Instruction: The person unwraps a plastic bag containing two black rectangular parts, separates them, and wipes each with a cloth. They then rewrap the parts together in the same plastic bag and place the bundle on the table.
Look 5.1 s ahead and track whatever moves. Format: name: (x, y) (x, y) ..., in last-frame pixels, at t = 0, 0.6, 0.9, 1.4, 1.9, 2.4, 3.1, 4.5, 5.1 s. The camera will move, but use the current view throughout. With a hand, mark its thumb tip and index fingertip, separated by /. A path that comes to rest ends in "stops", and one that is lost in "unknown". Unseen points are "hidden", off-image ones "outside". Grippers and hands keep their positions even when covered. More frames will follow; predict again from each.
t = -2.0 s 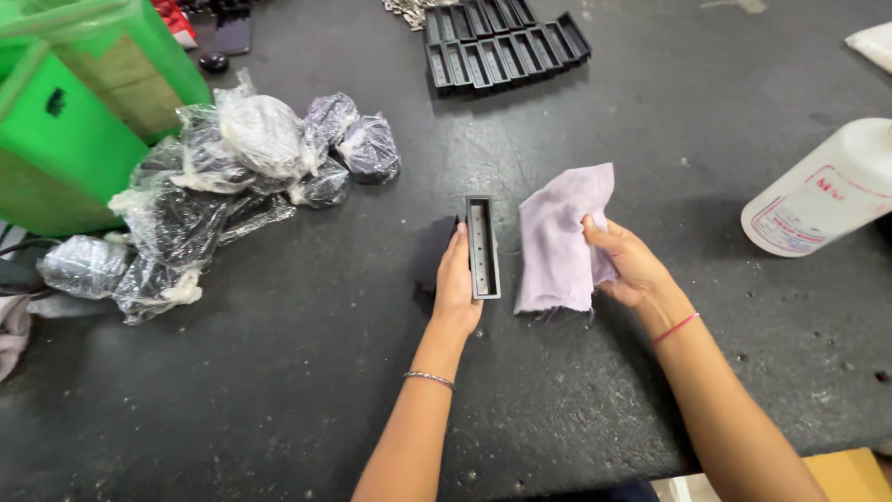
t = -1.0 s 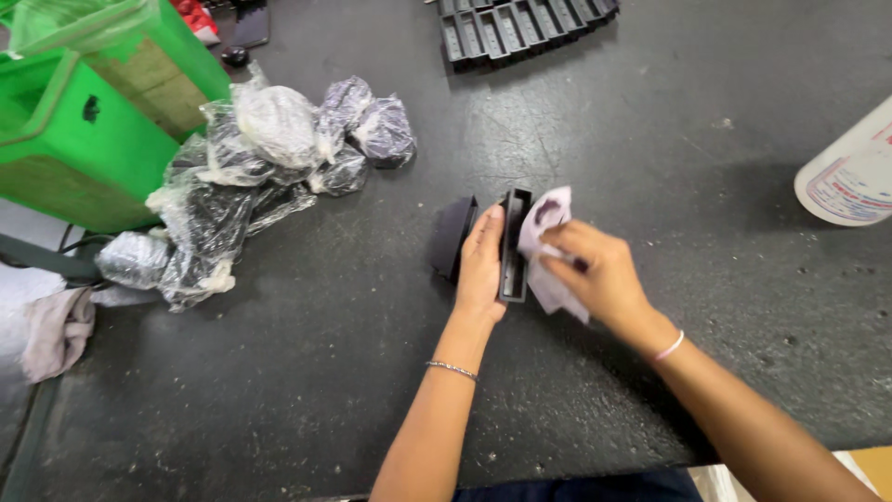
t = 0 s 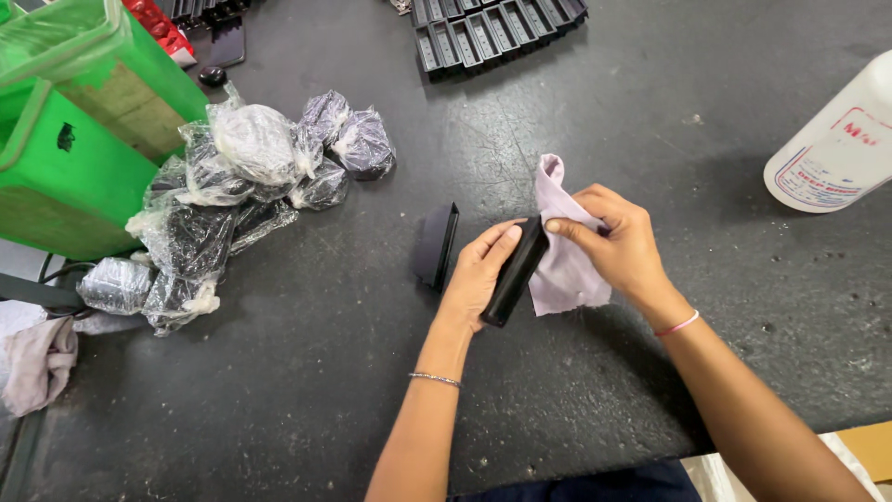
black rectangular part: (514, 271) (503, 256) (478, 213) (472, 236) (524, 250) (501, 246) (477, 242) (474, 217) (475, 237)
lilac cloth: (564, 247) (562, 256) (555, 278) (526, 281) (557, 269) (538, 294) (558, 251) (553, 275) (528, 291)
left hand: (515, 231)/(532, 226) (467, 219)/(510, 218) (450, 208)/(476, 214) (437, 217)/(474, 214) (501, 221)/(519, 202) (467, 219)/(485, 203) (451, 216)/(480, 216) (457, 218)/(470, 199) (445, 220)/(479, 220)
right hand: (551, 228)/(557, 216) (548, 223)/(546, 219) (535, 238)/(532, 237) (512, 267)/(514, 257) (545, 227)/(539, 219) (516, 257)/(509, 248) (555, 217)/(553, 211) (536, 237)/(528, 240) (506, 276)/(503, 264)

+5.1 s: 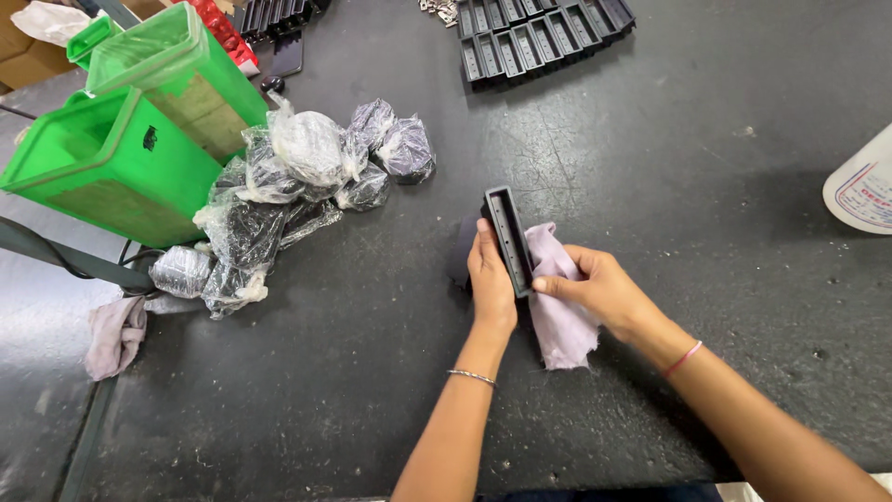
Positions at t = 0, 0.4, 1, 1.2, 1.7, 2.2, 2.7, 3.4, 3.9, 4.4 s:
black rectangular part: (509, 243) (533, 250) (536, 251) (513, 240) (510, 242) (558, 272) (558, 275) (532, 261) (533, 253) (538, 252)
lilac cloth: (559, 300) (572, 288) (567, 287) (556, 305) (601, 234) (593, 245) (602, 258) (594, 251) (628, 219) (638, 215)
left hand: (480, 225)/(513, 226) (509, 230)/(527, 226) (506, 224)/(521, 208) (478, 220)/(491, 208) (484, 220)/(512, 228) (546, 239)/(563, 239) (549, 241)/(566, 245) (518, 232)/(542, 237) (517, 230)/(540, 241) (517, 225)/(544, 234)
right hand: (537, 283)/(535, 271) (548, 262)/(550, 254) (547, 263)/(545, 259) (530, 284)/(527, 282) (613, 212)/(602, 214) (597, 223)/(596, 214) (595, 236)/(591, 226) (600, 229)/(599, 221) (643, 199)/(641, 193) (651, 195)/(647, 188)

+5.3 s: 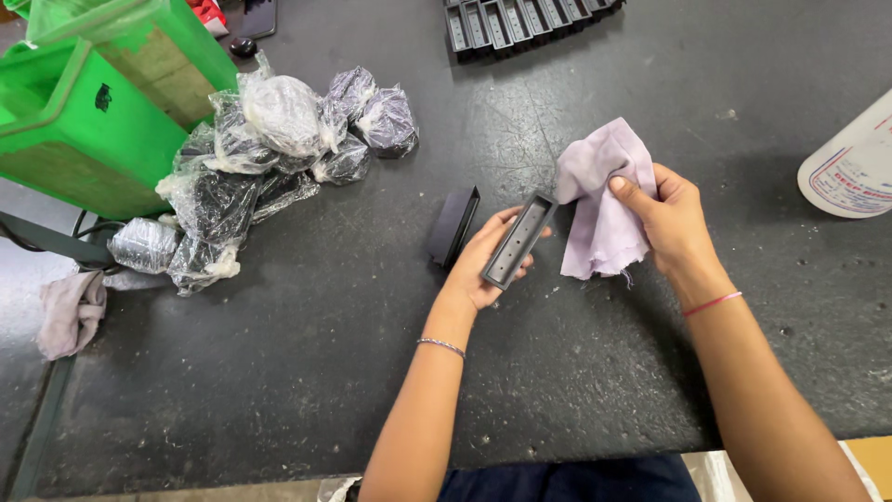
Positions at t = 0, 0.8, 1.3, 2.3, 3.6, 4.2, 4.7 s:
black rectangular part: (517, 241) (530, 249) (524, 203) (566, 231) (467, 188) (481, 190) (501, 201)
lilac cloth: (605, 199) (584, 252) (569, 255) (599, 224) (647, 176) (654, 173) (657, 169)
left hand: (511, 214)/(527, 208) (494, 206)/(529, 230) (514, 206)/(518, 207) (549, 216)/(551, 228) (442, 190)/(475, 191) (456, 192)/(491, 190) (474, 197)/(507, 195)
right hand: (615, 181)/(613, 178) (572, 242)/(567, 228) (558, 227)/(550, 221) (600, 190)/(585, 192) (676, 147)/(663, 144) (682, 146)/(668, 138) (685, 146)/(673, 135)

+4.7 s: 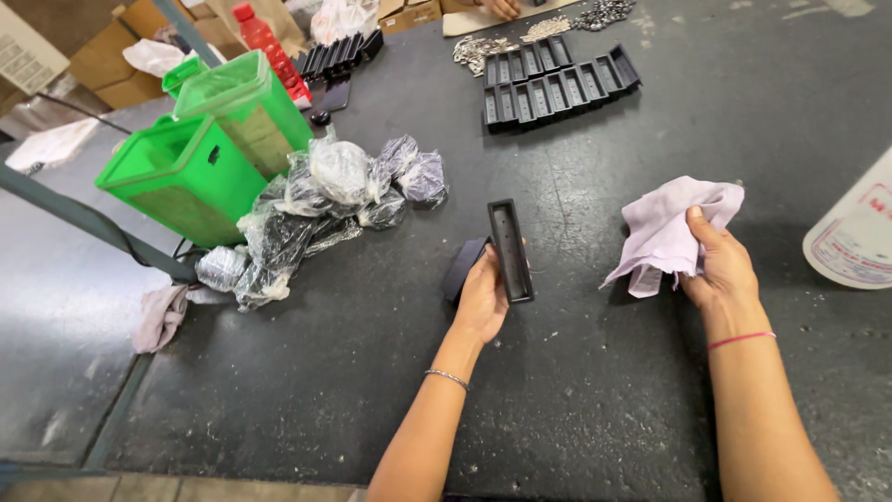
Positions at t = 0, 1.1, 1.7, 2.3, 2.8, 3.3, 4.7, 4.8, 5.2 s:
black rectangular part: (510, 251) (549, 154) stops
black rectangular part: (463, 271) (463, 271) (473, 274) (503, 265) (528, 274) (512, 264) (462, 248) (462, 247) (478, 252)
lilac cloth: (669, 231) (675, 225) (667, 232) (613, 258) (580, 282) (553, 331) (544, 324) (544, 323) (557, 300)
left hand: (487, 247)/(519, 247) (556, 169)/(524, 150) (475, 248)/(460, 247) (509, 241)/(505, 235) (521, 243)/(543, 237) (498, 235)/(514, 226) (438, 239)/(466, 232) (440, 238)/(469, 222) (460, 232)/(493, 240)
right hand: (694, 212)/(684, 201) (697, 204)/(690, 192) (686, 210)/(678, 200) (638, 226)/(620, 230) (588, 250)/(576, 250) (538, 289)/(537, 290) (538, 286)/(528, 292) (540, 285)/(529, 290) (564, 266)/(556, 269)

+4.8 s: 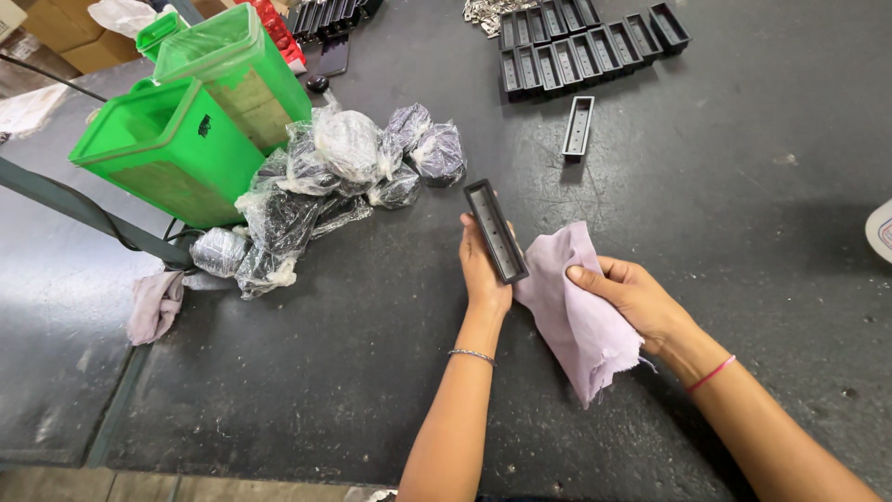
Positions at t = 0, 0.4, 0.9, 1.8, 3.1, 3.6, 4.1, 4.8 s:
black rectangular part: (495, 231) (513, 236) (560, 275) (544, 228) (552, 242) (603, 262) (507, 226) (500, 227)
lilac cloth: (578, 311) (592, 287) (627, 261) (599, 302) (577, 324) (634, 280) (576, 319) (646, 255)
left hand: (464, 219)/(493, 200) (485, 212)/(519, 220) (563, 243)/(579, 245) (525, 215)/(537, 226) (526, 220)/(534, 212) (582, 235)/(593, 227) (481, 208)/(512, 201) (480, 207)/(520, 191)
right hand: (575, 271)/(560, 275) (602, 251)/(591, 253) (625, 236)/(623, 232) (589, 261)/(577, 266) (570, 275)/(562, 271) (628, 235)/(616, 237) (569, 283)/(558, 279) (671, 212)/(655, 213)

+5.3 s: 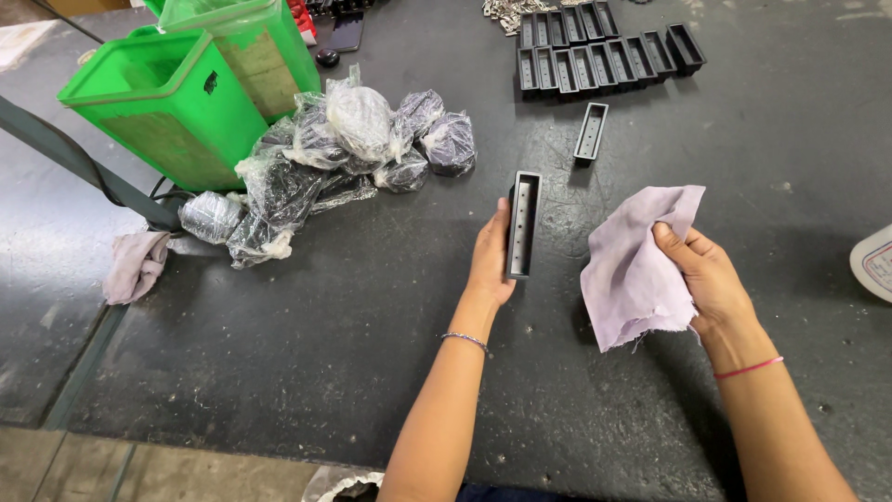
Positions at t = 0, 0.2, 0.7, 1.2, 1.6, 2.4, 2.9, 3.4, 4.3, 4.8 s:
black rectangular part: (523, 224) (524, 227) (527, 231) (523, 230) (548, 244) (568, 234) (551, 232) (546, 234) stops
lilac cloth: (637, 268) (637, 268) (638, 268) (652, 254) (644, 256) (648, 248) stops
left hand: (500, 205)/(524, 213) (503, 202)/(528, 214) (509, 203)/(540, 218) (509, 205)/(547, 203) (535, 214)/(556, 223) (512, 204)/(554, 205) (511, 209)/(537, 198) (514, 215)/(532, 202) (521, 213)/(541, 205) (528, 223)/(544, 200)
right hand: (663, 229)/(649, 229) (661, 228)/(649, 228) (661, 230)/(646, 228) (690, 219)/(670, 217) (685, 224)/(707, 202) (607, 258)/(607, 241) (585, 270)/(587, 257) (581, 269)/(585, 258) (583, 268)/(584, 268) (577, 276)/(584, 275)

